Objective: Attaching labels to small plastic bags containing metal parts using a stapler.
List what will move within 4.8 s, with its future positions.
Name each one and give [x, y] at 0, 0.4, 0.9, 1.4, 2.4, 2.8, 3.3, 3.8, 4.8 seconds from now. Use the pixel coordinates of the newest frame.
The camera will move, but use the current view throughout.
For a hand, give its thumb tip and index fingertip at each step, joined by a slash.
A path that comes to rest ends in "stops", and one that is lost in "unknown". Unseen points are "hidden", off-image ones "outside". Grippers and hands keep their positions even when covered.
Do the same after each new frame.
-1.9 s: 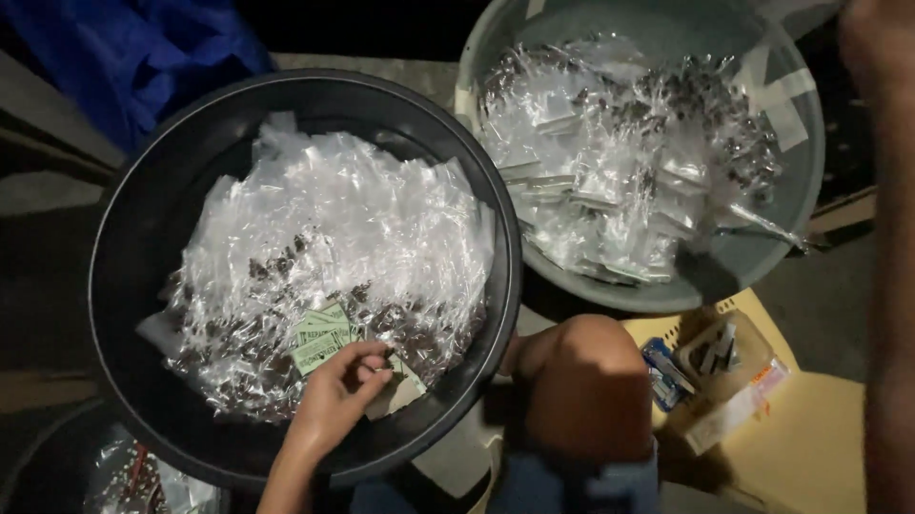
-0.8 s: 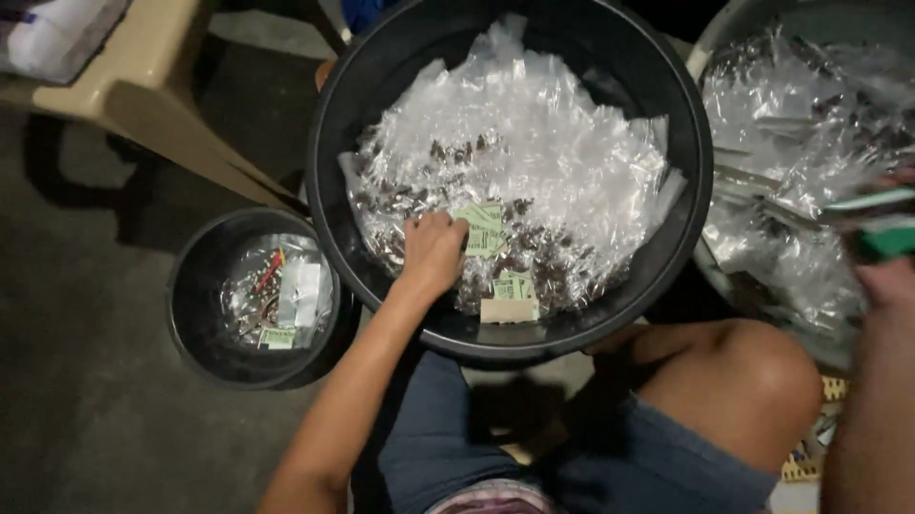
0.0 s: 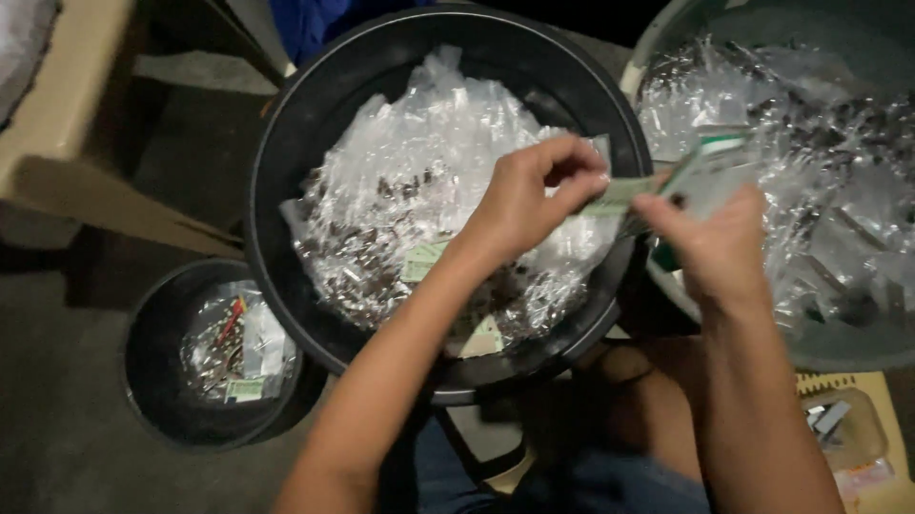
green and white stapler: [703, 178] [823, 193] [723, 200] [705, 216] [639, 187] [677, 167] [746, 156] [772, 168] [692, 189]
green label with clear packets: [618, 197] [740, 157] [626, 203] [568, 208] [572, 265] [587, 217] [623, 169] [663, 172] [588, 194]
left hand: [593, 178]/[597, 175] [564, 216]/[552, 226] [549, 158]/[536, 180] [571, 236]/[546, 174] [581, 273]/[574, 255] [586, 222]/[594, 207] [627, 147]/[636, 126] [480, 167]/[479, 191] [525, 104]/[523, 92]
right hand: [634, 202]/[660, 186] [768, 176]/[832, 180] [652, 216]/[685, 202] [612, 220]/[659, 205] [625, 161]/[622, 195] [677, 134]/[671, 155] [668, 161]/[708, 148] [701, 167]/[772, 169] [622, 193]/[659, 186]

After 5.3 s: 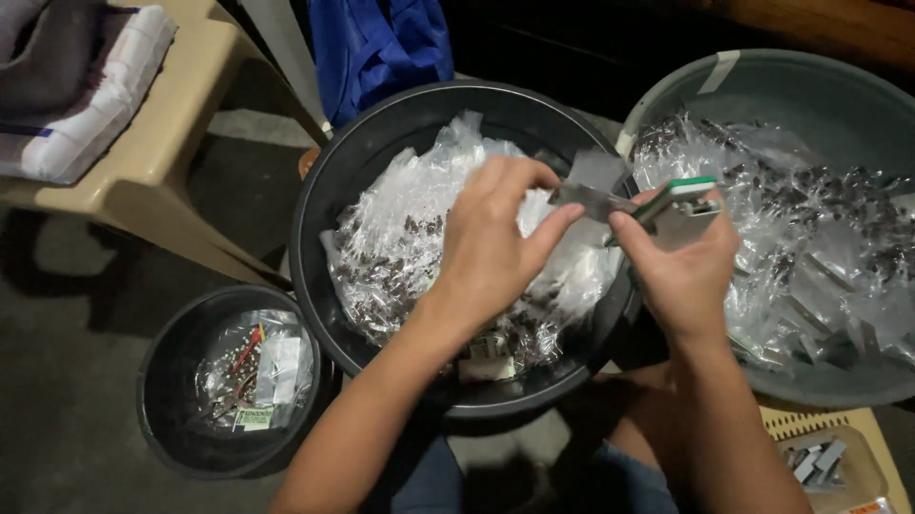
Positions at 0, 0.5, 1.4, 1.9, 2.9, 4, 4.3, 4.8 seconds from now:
green and white stapler: [681, 208] [707, 237] [659, 227] [766, 230] [734, 240] [689, 238] [733, 221] [659, 203]
green label with clear packets: [589, 214] [606, 249] [593, 287] [662, 215] [637, 232] [597, 253] [586, 250] [592, 259]
left hand: [579, 214]/[558, 183] [588, 270]/[604, 237] [580, 290]/[580, 275] [552, 177]/[559, 166] [560, 196]/[540, 196] [598, 261]/[614, 237] [580, 247]/[582, 221] [591, 256]/[588, 242]
right hand: [612, 215]/[642, 205] [635, 247]/[661, 226] [641, 211]/[646, 228] [713, 219]/[773, 218] [670, 244]/[702, 236] [617, 248]/[651, 231] [703, 182]/[702, 196] [688, 163]/[656, 198]

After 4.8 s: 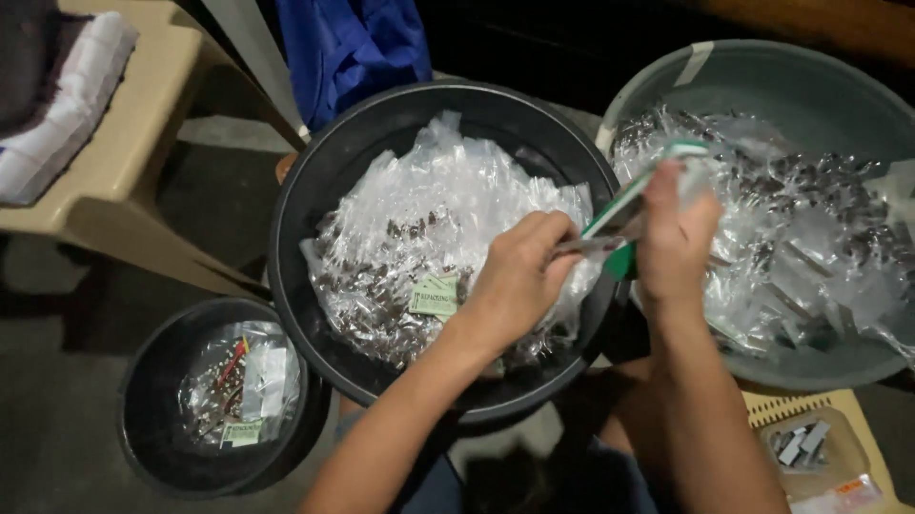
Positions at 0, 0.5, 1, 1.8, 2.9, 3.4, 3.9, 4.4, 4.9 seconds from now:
green and white stapler: [643, 203] [632, 199] [630, 215] [622, 226] [619, 230] [631, 229] [605, 243] [594, 243] [592, 245]
green label with clear packets: [579, 261] [567, 274] [566, 274] [567, 288] [567, 289] [561, 284] [571, 306] [559, 297] [562, 309]
left hand: [578, 258]/[574, 244] [573, 265]/[562, 248] [563, 268]/[546, 258] [586, 294]/[559, 256] [576, 286]/[568, 260] [554, 283]/[543, 270] [572, 298]/[553, 287] [559, 302]/[540, 270] [565, 306]/[541, 275]
right hand: [670, 162]/[640, 197] [630, 159]/[626, 196] [659, 169]/[633, 208] [606, 197]/[609, 221] [620, 199]/[608, 223] [645, 195]/[625, 222] [598, 211]/[598, 232] [608, 206]/[598, 228] [588, 215]/[585, 238]

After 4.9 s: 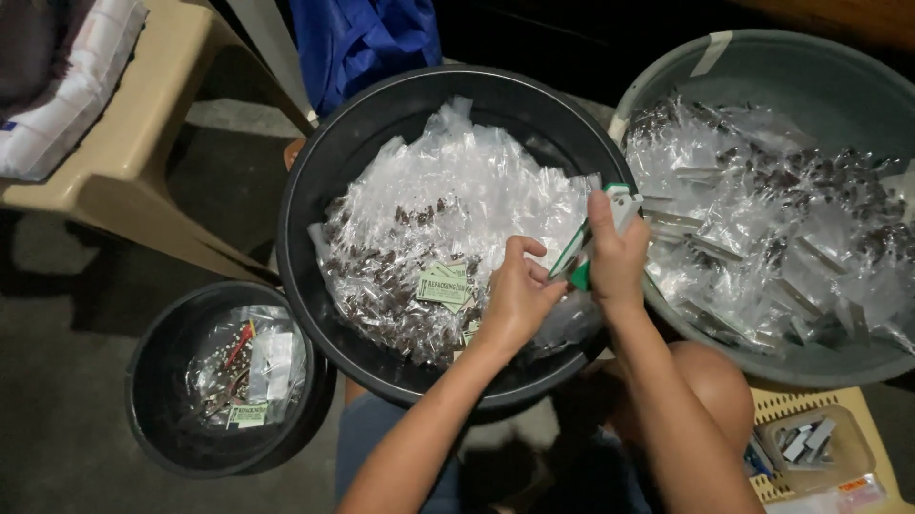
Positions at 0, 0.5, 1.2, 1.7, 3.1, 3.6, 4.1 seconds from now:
green and white stapler: [596, 228] [587, 235] [623, 236] [601, 245] hidden [705, 208] [770, 207]
green label with clear packets: [565, 293] [556, 296] [547, 241] [540, 257] hidden [693, 162] [693, 162]
left hand: [567, 289]/[545, 258] [570, 295]/[564, 275] [580, 291]/[512, 207] [523, 258]/[522, 234] [477, 321]/[479, 300] [425, 297]/[430, 286] [431, 309]/[437, 280]
right hand: [594, 198]/[589, 222] [582, 203]/[583, 225] [575, 248]/[600, 235] [564, 258]/[583, 243] unknown

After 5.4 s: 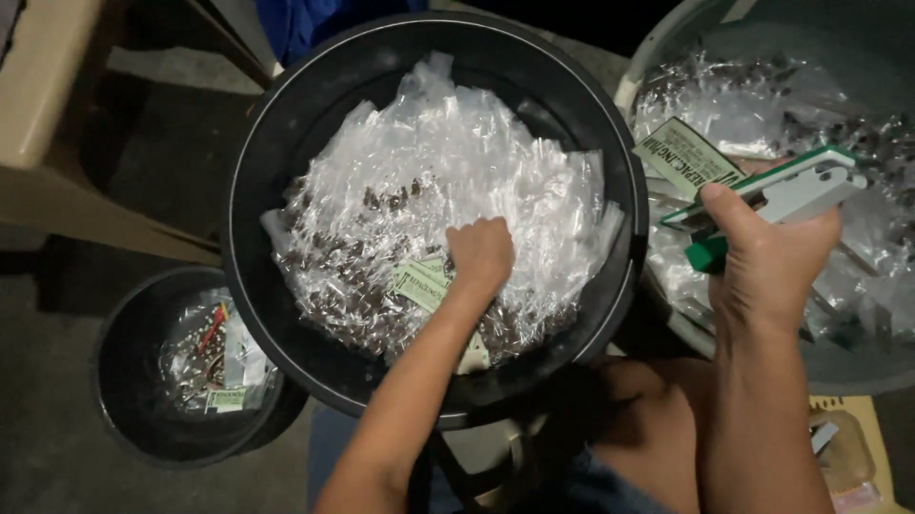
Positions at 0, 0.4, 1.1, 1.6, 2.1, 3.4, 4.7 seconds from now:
green and white stapler: [772, 193] [735, 200] [649, 229] [663, 247] [677, 229] [702, 189] [680, 217]
green label with clear packets: [691, 158] [646, 181] [552, 243] [535, 294] [535, 304] [548, 228] [558, 253]
left hand: [496, 231]/[504, 250] [506, 181]/[502, 190] [523, 208]/[530, 197] [533, 264]/[549, 243] [528, 272]/[547, 254] [547, 210]/[540, 186] [549, 273]/[521, 255]
right hand: [710, 180]/[770, 177] [669, 198]/[725, 184] [574, 222]/[612, 207] [569, 261]/[609, 232] [691, 201]/[672, 186] [633, 172]/[649, 180] [606, 217]/[647, 207]

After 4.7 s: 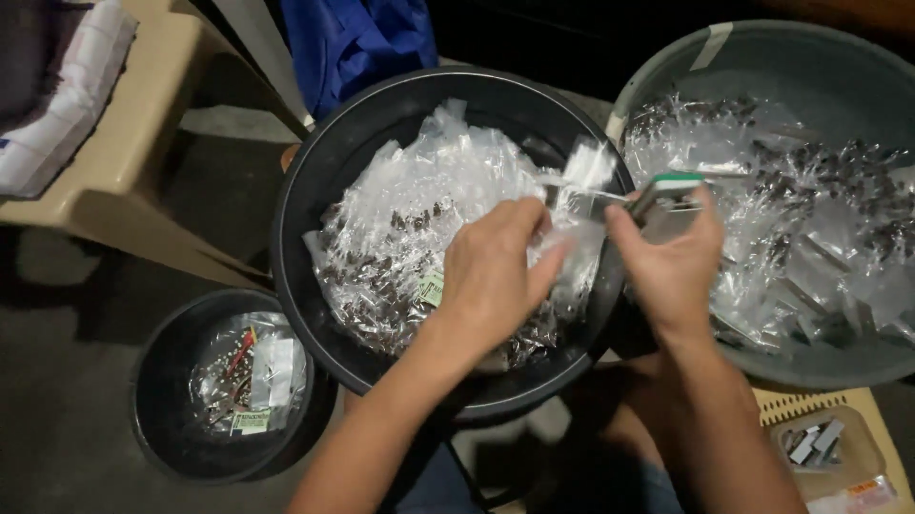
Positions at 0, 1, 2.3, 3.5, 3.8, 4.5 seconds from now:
green and white stapler: [669, 204] [721, 198] [802, 203] [672, 214] [674, 218] [684, 207]
green label with clear packets: [576, 221] [581, 239] [721, 158] [569, 216] [566, 226] [571, 235]
left hand: [568, 248]/[545, 235] [567, 237]/[563, 228] [533, 229]/[536, 244] [588, 218]/[583, 145] [583, 224]/[564, 135] [561, 228]/[570, 203]
right hand: [610, 209]/[642, 198] [692, 163]/[674, 173] [751, 180]/[804, 187] [597, 219]/[626, 205] [597, 228]/[631, 211] [632, 191]/[653, 191]

